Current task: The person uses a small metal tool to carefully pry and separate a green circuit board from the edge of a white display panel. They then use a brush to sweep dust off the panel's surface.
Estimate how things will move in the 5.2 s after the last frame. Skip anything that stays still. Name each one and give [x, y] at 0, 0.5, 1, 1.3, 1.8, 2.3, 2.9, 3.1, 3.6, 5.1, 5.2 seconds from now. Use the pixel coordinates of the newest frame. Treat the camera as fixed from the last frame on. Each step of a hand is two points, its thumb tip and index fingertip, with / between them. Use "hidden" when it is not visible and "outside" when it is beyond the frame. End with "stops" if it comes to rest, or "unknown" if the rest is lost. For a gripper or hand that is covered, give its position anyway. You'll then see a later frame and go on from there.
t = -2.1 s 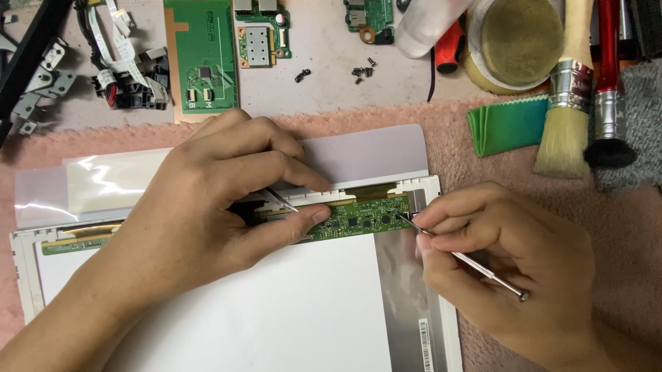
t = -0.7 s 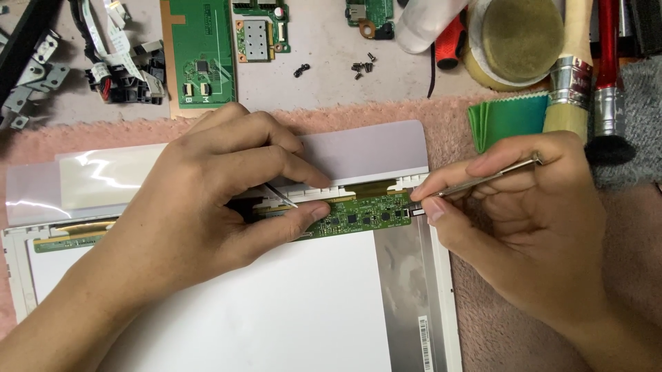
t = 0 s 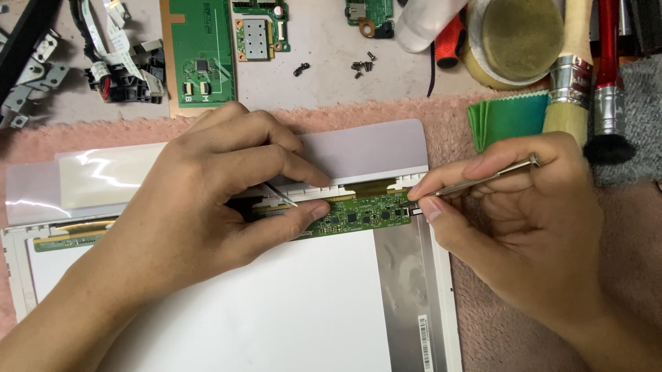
small silver precision screwdriver: [478, 181] [481, 184] [481, 190] [482, 193] [480, 192] [478, 195] [479, 196] [476, 195] [478, 201] stops
right hand: [431, 206]/[482, 175] [429, 207]/[483, 178] [428, 210]/[479, 187] [428, 210]/[477, 193] [429, 207]/[478, 192] [427, 207]/[478, 193] [425, 208]/[480, 192] [420, 205]/[473, 191] [418, 208]/[471, 193] stops

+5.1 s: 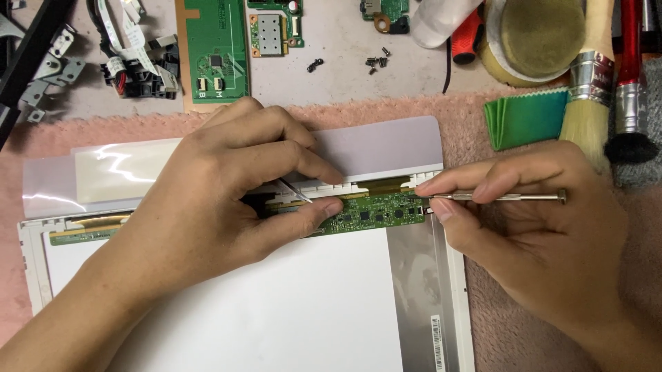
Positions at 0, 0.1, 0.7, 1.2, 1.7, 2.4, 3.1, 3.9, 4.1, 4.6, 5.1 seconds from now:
small silver precision screwdriver: [496, 196] [492, 198] [499, 193] [503, 191] [508, 190] [507, 196] [499, 187] [485, 188] [488, 187] [495, 177] [538, 161]
left hand: [338, 210]/[336, 183] [338, 210]/[336, 183] [339, 211]/[338, 182] [339, 211]/[337, 181] [339, 210]/[337, 182] [339, 211]/[337, 182] [339, 210]/[336, 183] [335, 211]/[334, 184] [337, 212]/[335, 184] [336, 212]/[334, 184] [326, 200]/[330, 184]
right hand: [440, 198]/[486, 192] [440, 200]/[485, 191] [441, 198]/[487, 191] [440, 196]/[491, 191] [450, 197]/[493, 182] [440, 201]/[484, 194] [438, 199]/[469, 185] [435, 203]/[445, 169] [439, 204]/[447, 165] [441, 194]/[463, 169] [495, 194]/[508, 129]

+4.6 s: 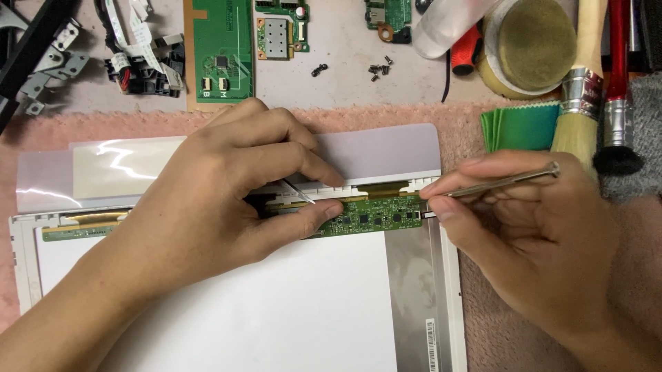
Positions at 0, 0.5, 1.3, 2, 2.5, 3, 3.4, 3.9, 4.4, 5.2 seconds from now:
small silver precision screwdriver: [492, 184] [531, 168] [363, 353] [371, 158] [375, 64] stops
metal tweezers: [296, 190] [296, 182] outside [359, 70] [366, 69] stops
wooden paintbrush with green and red tip: [584, 79] [584, 79] [584, 79] [584, 79] [584, 79] [580, 47] outside [632, 307] [569, 213] [422, 228]
left hand: [338, 213]/[337, 186] [330, 201]/[334, 185] outside/[474, 341] [159, 261]/[179, 214] [113, 185]/[124, 162] [105, 174]/[104, 154] [56, 246]/[57, 203] [311, 367]/[293, 289] [294, 355]/[288, 291] [191, 348]/[159, 279]
right hand: [440, 199]/[461, 176] [492, 201]/[504, 138] outside [389, 90]/[408, 104] [601, 41]/[606, 58] [546, 30]/[602, 67] outside [483, 271]/[468, 236] [433, 258]/[412, 214] [327, 283]/[334, 241]

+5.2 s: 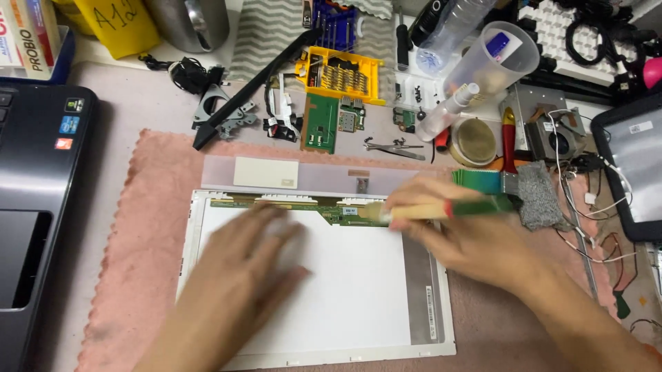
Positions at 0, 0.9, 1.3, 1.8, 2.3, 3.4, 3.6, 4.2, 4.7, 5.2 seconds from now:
wooden paintbrush with green and red tip: [434, 211] [392, 206] [384, 208] [363, 206] [302, 220] [289, 153] [455, 146] [485, 225] [474, 211] [474, 211]
left hand: [307, 275]/[300, 231] [328, 265]/[314, 220] [317, 266]/[301, 247] [322, 269]/[303, 246] [355, 275]/[320, 219] [353, 284]/[319, 223] [341, 280]/[321, 225] [350, 235]/[345, 222] [348, 220]/[370, 222] [358, 230]/[380, 220]
right hand: [394, 229]/[388, 223] [360, 223]/[352, 222] [349, 226]/[357, 232] [333, 233]/[338, 236] [274, 229]/[259, 214] [254, 177]/[253, 179] [419, 160]/[399, 161] [470, 251]/[485, 218] [442, 233]/[428, 218] [437, 232]/[431, 221]

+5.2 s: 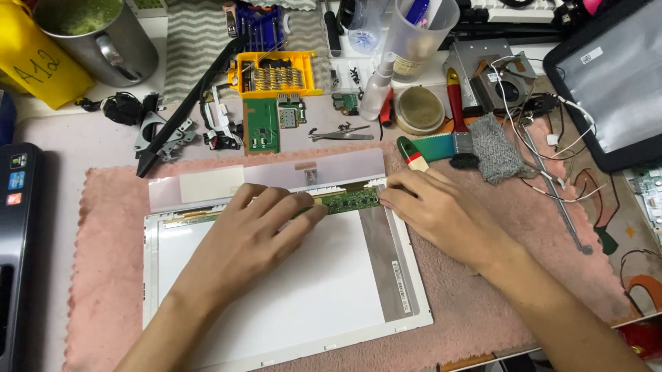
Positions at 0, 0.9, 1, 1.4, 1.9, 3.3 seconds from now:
white display panel with green circuit board: [284, 273] [284, 273] [284, 273] [290, 274] [290, 260] [347, 249]
left hand: [303, 221]/[319, 207] [126, 312]/[131, 312] [136, 319]/[136, 319] [126, 361]/[137, 327] [91, 317]/[163, 268] [146, 284]/[182, 245]
right hand: [393, 207]/[383, 197] [422, 258]/[413, 228] [419, 257]/[409, 228] [419, 247]/[404, 219] [413, 278]/[396, 222] [272, 187]/[274, 190]

